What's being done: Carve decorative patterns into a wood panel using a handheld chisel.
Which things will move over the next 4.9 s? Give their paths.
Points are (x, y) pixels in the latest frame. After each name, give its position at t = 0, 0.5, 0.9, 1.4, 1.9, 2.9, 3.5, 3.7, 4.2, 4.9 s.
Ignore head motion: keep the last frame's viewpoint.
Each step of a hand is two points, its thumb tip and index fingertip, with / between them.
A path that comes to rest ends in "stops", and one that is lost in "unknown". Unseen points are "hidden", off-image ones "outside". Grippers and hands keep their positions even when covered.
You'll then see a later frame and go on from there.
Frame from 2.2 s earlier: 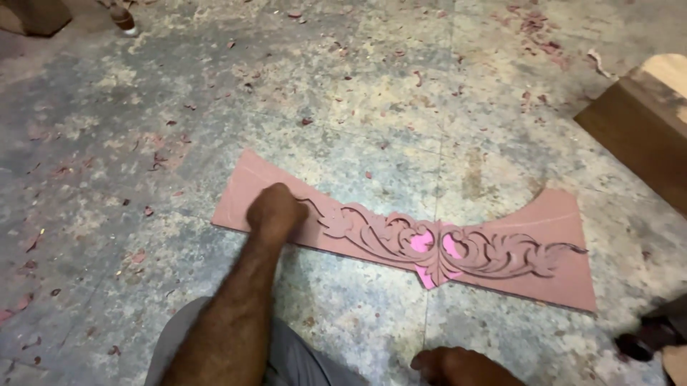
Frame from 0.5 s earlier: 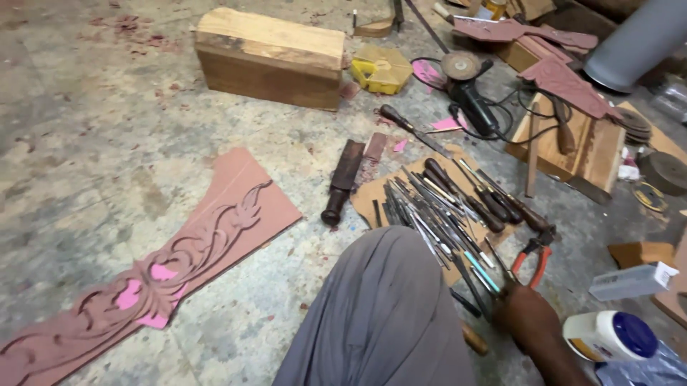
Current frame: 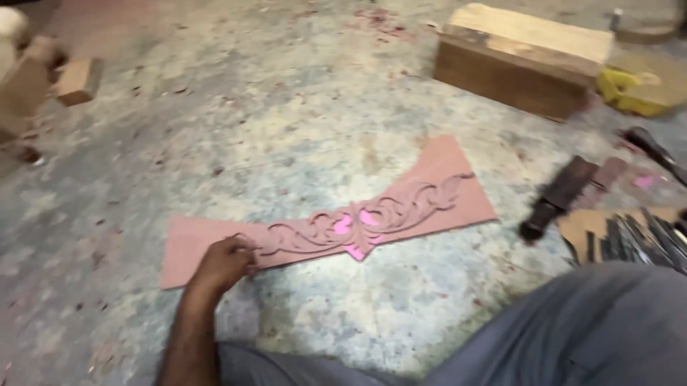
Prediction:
black-handled chisel with brass ferrule: (579, 282) (434, 180) (306, 257) (325, 245) (315, 256) (309, 250) (305, 246) (315, 238) (306, 237) (263, 196)
left hand: (251, 255)/(255, 253) (325, 281)/(323, 273) (297, 233)/(302, 246) (239, 213)/(234, 213) (295, 243)/(250, 208) (295, 241)/(252, 213) (292, 237)/(250, 212) (284, 232)/(252, 213) (260, 219)/(267, 201) (281, 214)/(275, 202)

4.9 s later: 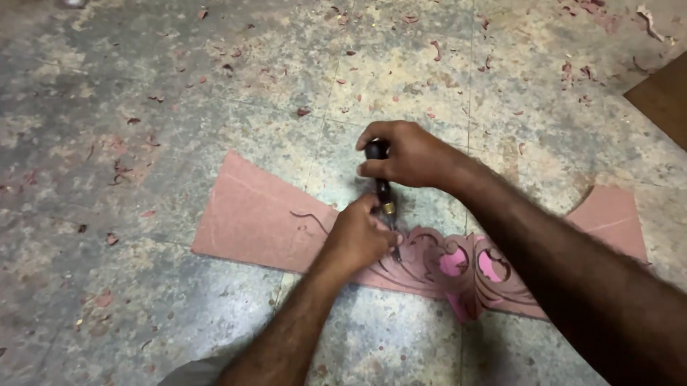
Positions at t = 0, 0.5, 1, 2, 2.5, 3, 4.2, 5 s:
black-handled chisel with brass ferrule: (386, 202) (382, 196) (386, 202) (396, 200) (398, 204) (409, 210) (427, 210) (411, 202)
left hand: (401, 236)/(391, 209) (398, 229)/(388, 208) (402, 233)/(390, 212) (407, 234)/(402, 208) (410, 240)/(405, 216) (409, 245)/(408, 220) (425, 246)/(429, 227) (410, 238)/(413, 220)
right hand: (362, 172)/(363, 151) (303, 109)/(334, 139) (313, 119)/(337, 161) (350, 60)/(350, 110) (350, 151)/(369, 184) (373, 148)/(392, 180) (404, 129)/(409, 176) (416, 159)/(414, 172)

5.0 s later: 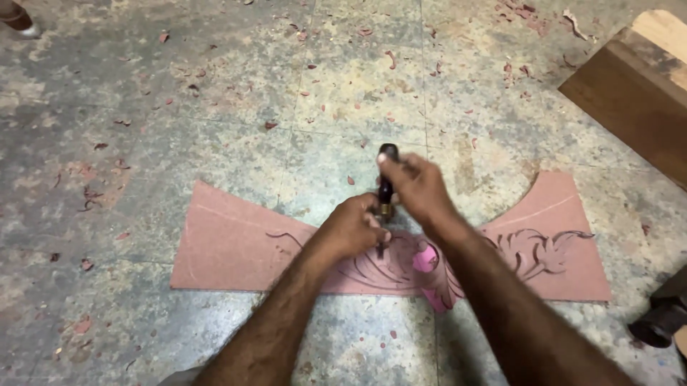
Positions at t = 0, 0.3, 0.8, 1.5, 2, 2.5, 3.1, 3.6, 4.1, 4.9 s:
black-handled chisel with brass ferrule: (385, 202) (379, 203) (363, 207) (363, 204) (369, 200) (375, 202) (332, 176) (305, 165) (340, 179) (344, 198)
left hand: (388, 236)/(389, 219) (375, 228)/(375, 221) (368, 234)/(366, 224) (365, 236)/(366, 222) (367, 225)/(369, 218) (370, 232)/(376, 220) (354, 207)/(346, 194) (332, 192)/(321, 179) (358, 210)/(349, 193) (362, 222)/(350, 209)
right hand: (385, 160)/(384, 173) (372, 189)/(367, 202) (359, 195)/(351, 200) (356, 199)/(353, 204) (366, 192)/(357, 193) (369, 190)/(364, 197) (385, 187)/(372, 192) (410, 266)/(400, 252) (437, 267)/(433, 258) (421, 219)/(415, 225)

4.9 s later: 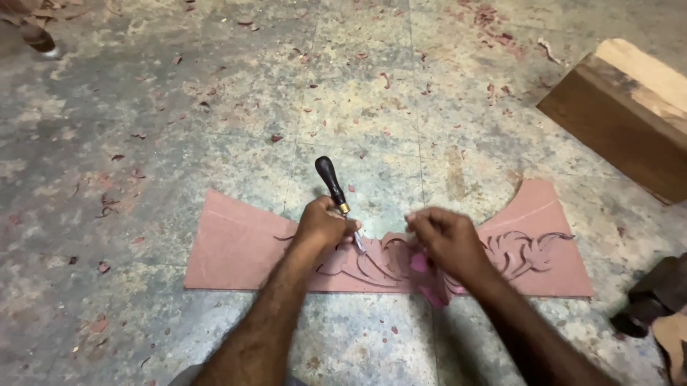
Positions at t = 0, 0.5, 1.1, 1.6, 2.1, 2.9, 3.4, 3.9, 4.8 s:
black-handled chisel with brass ferrule: (341, 204) (348, 206) (352, 204) (352, 209) (351, 214) (354, 225) (346, 219) (349, 213) (357, 217)
left hand: (359, 225)/(347, 213) (364, 226)/(354, 215) (365, 225)/(358, 214) (365, 230)/(358, 217) (366, 235)/(358, 223) (369, 242)/(360, 229) (365, 236)/(354, 222) (363, 232)/(356, 217) (376, 234)/(365, 221)
right hand: (412, 220)/(407, 227) (304, 127)/(320, 144) (284, 146)/(306, 183) (292, 146)/(306, 175) (291, 158)/(308, 188) (279, 156)/(298, 190) (319, 166)/(317, 179) (350, 197)/(342, 201) (349, 205)/(343, 211)

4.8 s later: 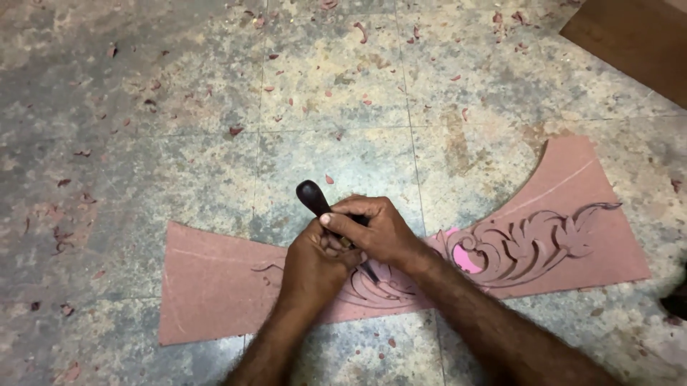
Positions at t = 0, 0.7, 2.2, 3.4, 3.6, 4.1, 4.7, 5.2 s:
black-handled chisel with brass ferrule: (340, 233) (367, 294) (399, 315) (392, 304) (400, 321) (416, 279) (401, 315) (402, 319)
left hand: (366, 252)/(351, 237) (352, 319)/(359, 289) (385, 300)/(318, 225) (376, 287)/(327, 247) (380, 297)/(327, 249) (362, 285)/(328, 255) (372, 271)/(331, 249) (382, 300)/(326, 250)
right hand: (328, 220)/(323, 226) (405, 288)/(395, 270) (409, 338)/(404, 313) (402, 326)/(397, 302) (405, 336)/(401, 315) (421, 298)/(416, 274) (407, 335)/(405, 308) (411, 335)/(406, 317)

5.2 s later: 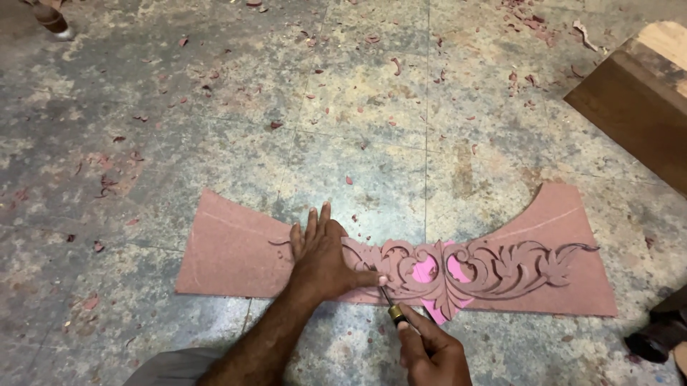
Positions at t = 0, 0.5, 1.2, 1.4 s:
black-handled chisel with brass ferrule: (395, 312) (389, 286) (393, 312) (393, 308)
left hand: (381, 287)/(338, 237) (375, 263)/(343, 240) (382, 287)/(331, 232) (381, 284)/(332, 232)
right hand: (401, 327)/(398, 312) (394, 303)/(393, 284) (398, 329)/(398, 306) (396, 328)/(396, 306)

